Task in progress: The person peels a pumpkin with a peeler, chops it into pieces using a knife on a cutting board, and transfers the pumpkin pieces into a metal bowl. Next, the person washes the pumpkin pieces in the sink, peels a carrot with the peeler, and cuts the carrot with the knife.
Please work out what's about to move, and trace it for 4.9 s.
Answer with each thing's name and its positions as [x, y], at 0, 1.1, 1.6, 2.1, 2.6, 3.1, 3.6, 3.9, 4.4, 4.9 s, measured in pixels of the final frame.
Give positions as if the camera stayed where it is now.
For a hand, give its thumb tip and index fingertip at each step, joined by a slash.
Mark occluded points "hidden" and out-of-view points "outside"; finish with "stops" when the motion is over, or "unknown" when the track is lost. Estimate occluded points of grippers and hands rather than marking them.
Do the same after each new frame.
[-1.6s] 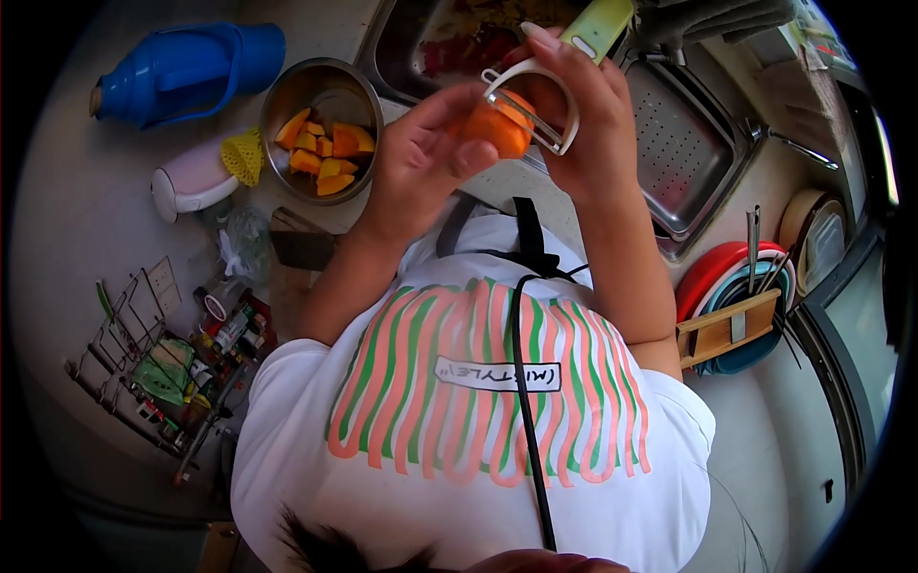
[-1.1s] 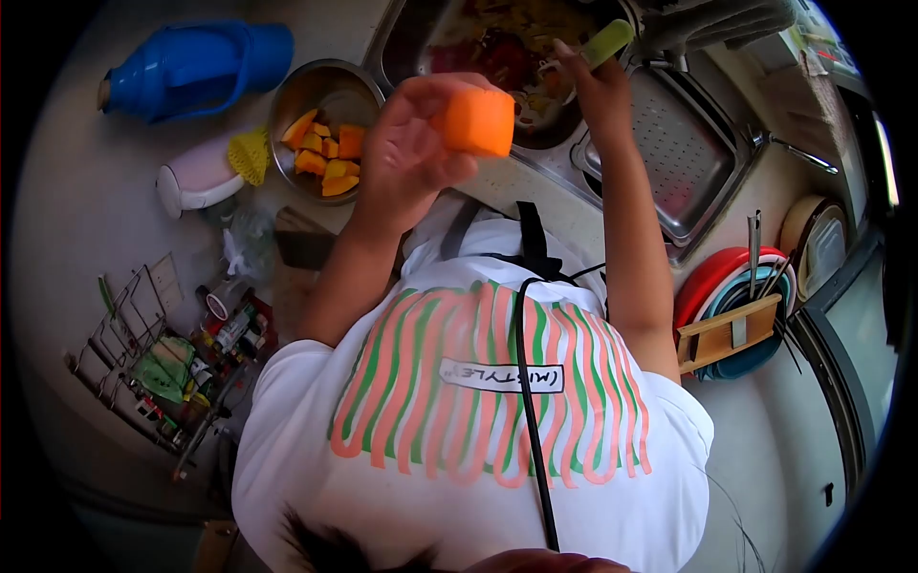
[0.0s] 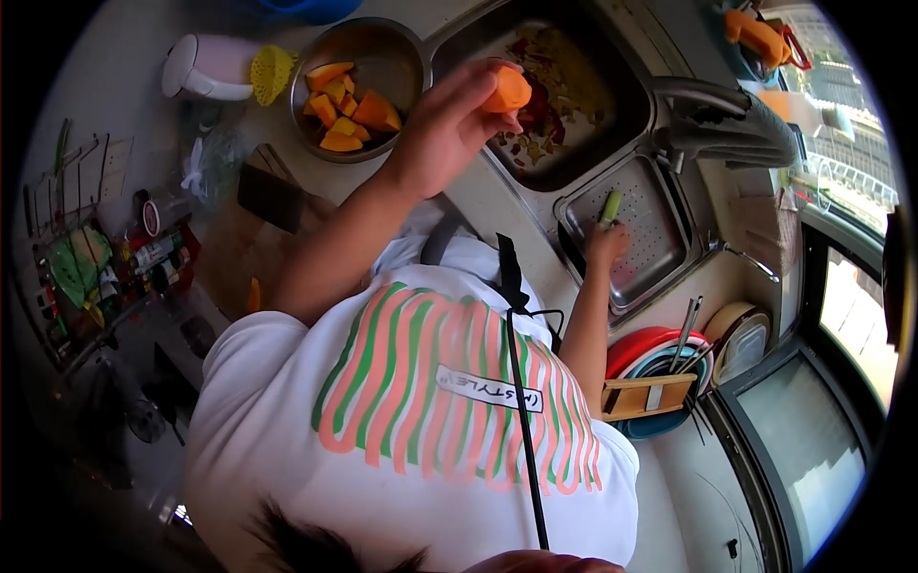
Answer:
peeled carrot piece: [503, 89] [245, 283] stops
cleaver knife: [271, 198] [251, 231] [233, 291] [235, 298] [233, 298] [236, 281] [229, 295] [233, 295] [235, 285] [227, 290]
left hand: [477, 75]/[510, 72] [254, 285]/[241, 280] [257, 291]/[247, 283] stops
right hand: [600, 223]/[619, 223] [274, 238]/[280, 230] [264, 311]/[269, 306] [261, 315]/[267, 312] [261, 315]/[268, 314] [265, 295]/[272, 293] [255, 310]/[263, 307] [261, 311]/[268, 310] [263, 300]/[271, 298] [252, 305]/[261, 306]

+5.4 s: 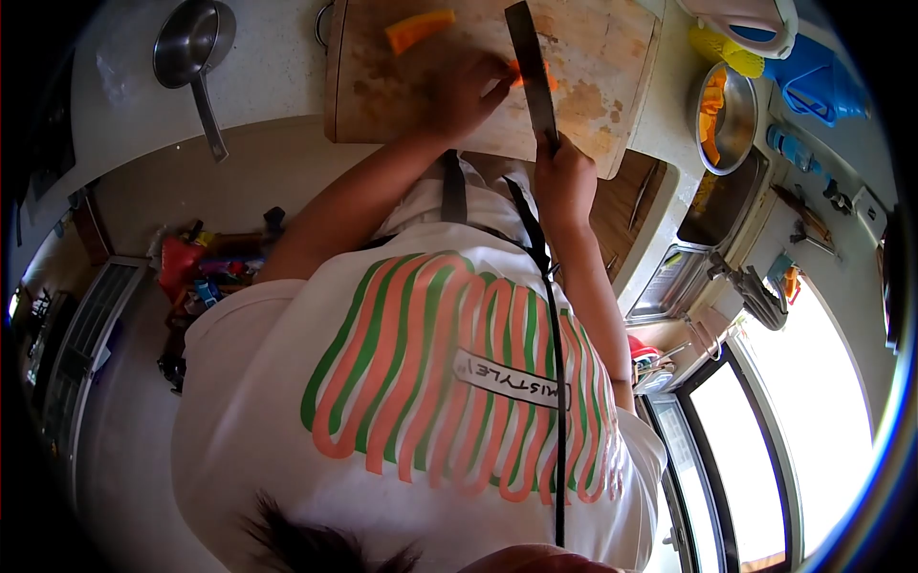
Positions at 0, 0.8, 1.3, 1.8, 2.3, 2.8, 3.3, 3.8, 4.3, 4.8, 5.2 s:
peeled carrot piece: [516, 73] [518, 73] [515, 74] [513, 71] [511, 73] [508, 66] [508, 64] [537, 71] [505, 73] [501, 78] [499, 78]
cleaver knife: [532, 73] [536, 51] [531, 73] [526, 66] [534, 47] [526, 68] [526, 73] [511, 46] [525, 87] [516, 91] [516, 90]
left hand: [508, 80]/[512, 74] [508, 84]/[509, 75] [508, 83]/[508, 74] [507, 83]/[509, 75] [505, 83]/[507, 77] [505, 81]/[506, 74] [507, 85]/[510, 78] [502, 87]/[500, 82] [490, 79]/[489, 69] [486, 79]/[485, 77] [492, 82]/[487, 80]
right hand: [542, 137]/[545, 148] [542, 112]/[543, 121] [539, 135]/[543, 150] [535, 129]/[538, 142] [536, 102]/[541, 117] [534, 128]/[540, 142] [534, 135]/[538, 148] [526, 105]/[530, 113] [544, 147]/[546, 155] [537, 152]/[540, 157] [536, 151]/[540, 159]

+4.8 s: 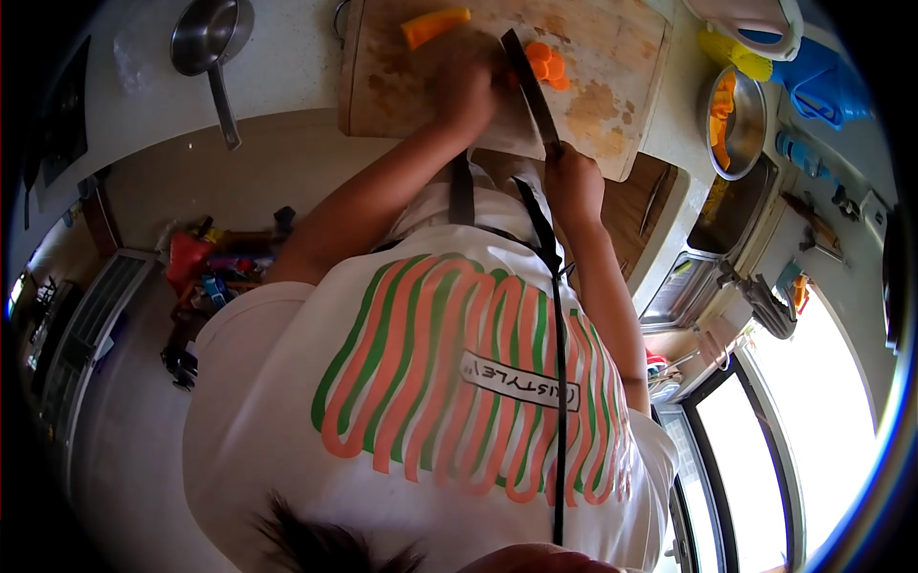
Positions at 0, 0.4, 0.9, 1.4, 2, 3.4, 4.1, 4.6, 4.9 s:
cleaver knife: [529, 89] [530, 88] [526, 82] [525, 87] [524, 90] [545, 102] [537, 85] stops
right hand: [550, 150]/[552, 156] [550, 148]/[553, 158] [544, 143]/[546, 151] [542, 148]/[545, 157] [541, 149]/[545, 158] [565, 159]/[570, 166] [558, 148]/[561, 155] [547, 146]/[553, 156] [552, 152]/[555, 164]

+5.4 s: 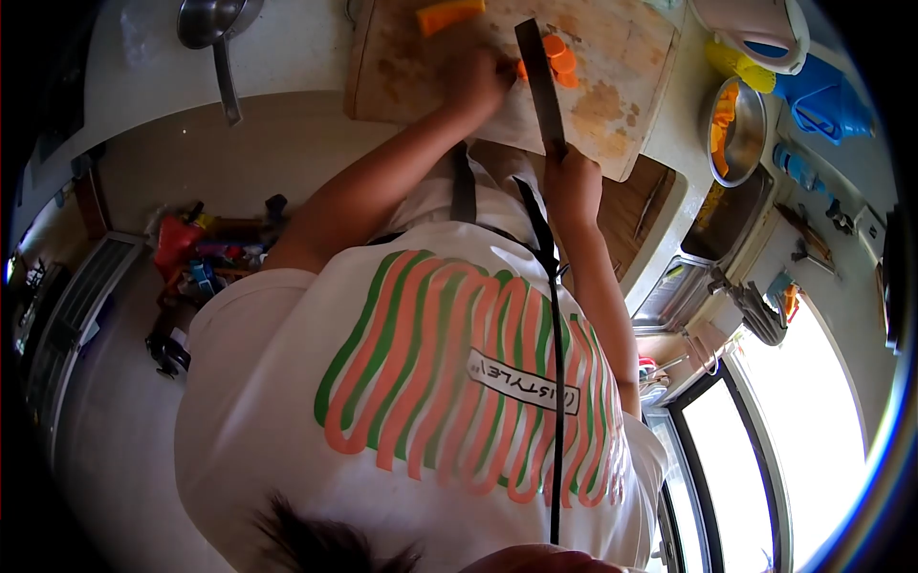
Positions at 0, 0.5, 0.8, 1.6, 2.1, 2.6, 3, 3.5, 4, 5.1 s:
peeled carrot piece: [522, 69] [538, 68] [552, 64] [512, 78] [509, 78] [506, 80] [500, 82] [543, 74] [566, 66] [500, 85]
cleaver knife: [542, 85] [563, 81] [579, 102] [535, 93] [533, 78] [520, 71] [506, 65] [600, 102] [604, 121] [523, 99]
left hand: [517, 71]/[512, 70] [525, 76]/[530, 69] [553, 44]/[564, 27] [510, 80]/[497, 73] [499, 80]/[487, 95] [497, 77]/[494, 95] [491, 83]/[496, 91] [542, 79]/[541, 81] [566, 63]/[559, 52] [493, 80]/[472, 79]
right hand: [551, 143]/[555, 158] [562, 138]/[567, 147] [576, 158]/[581, 171] [548, 155]/[551, 164] [543, 141]/[546, 150] [535, 136]/[536, 143] [525, 130]/[529, 137] [576, 151]/[583, 162] [578, 164]/[579, 189] [539, 157]/[543, 166]

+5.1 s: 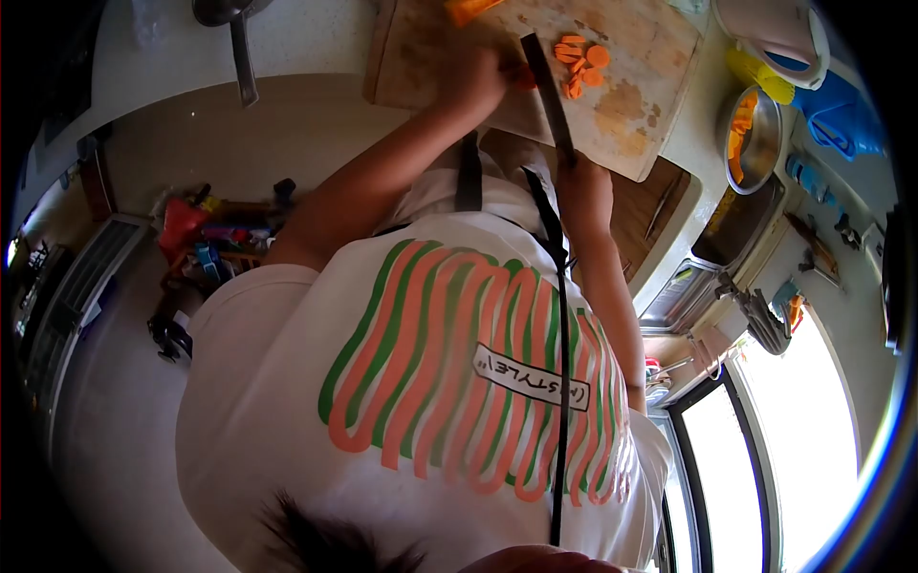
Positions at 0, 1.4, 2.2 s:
peeled carrot piece: [525, 77] [520, 75] [568, 63]
cleaver knife: [548, 93] [547, 79] [613, 85]
left hand: [519, 71]/[497, 69] [509, 75]/[506, 80] [557, 69]/[555, 70]
right hand: [562, 152]/[564, 162] [558, 139]/[562, 151] [595, 138]/[600, 145]

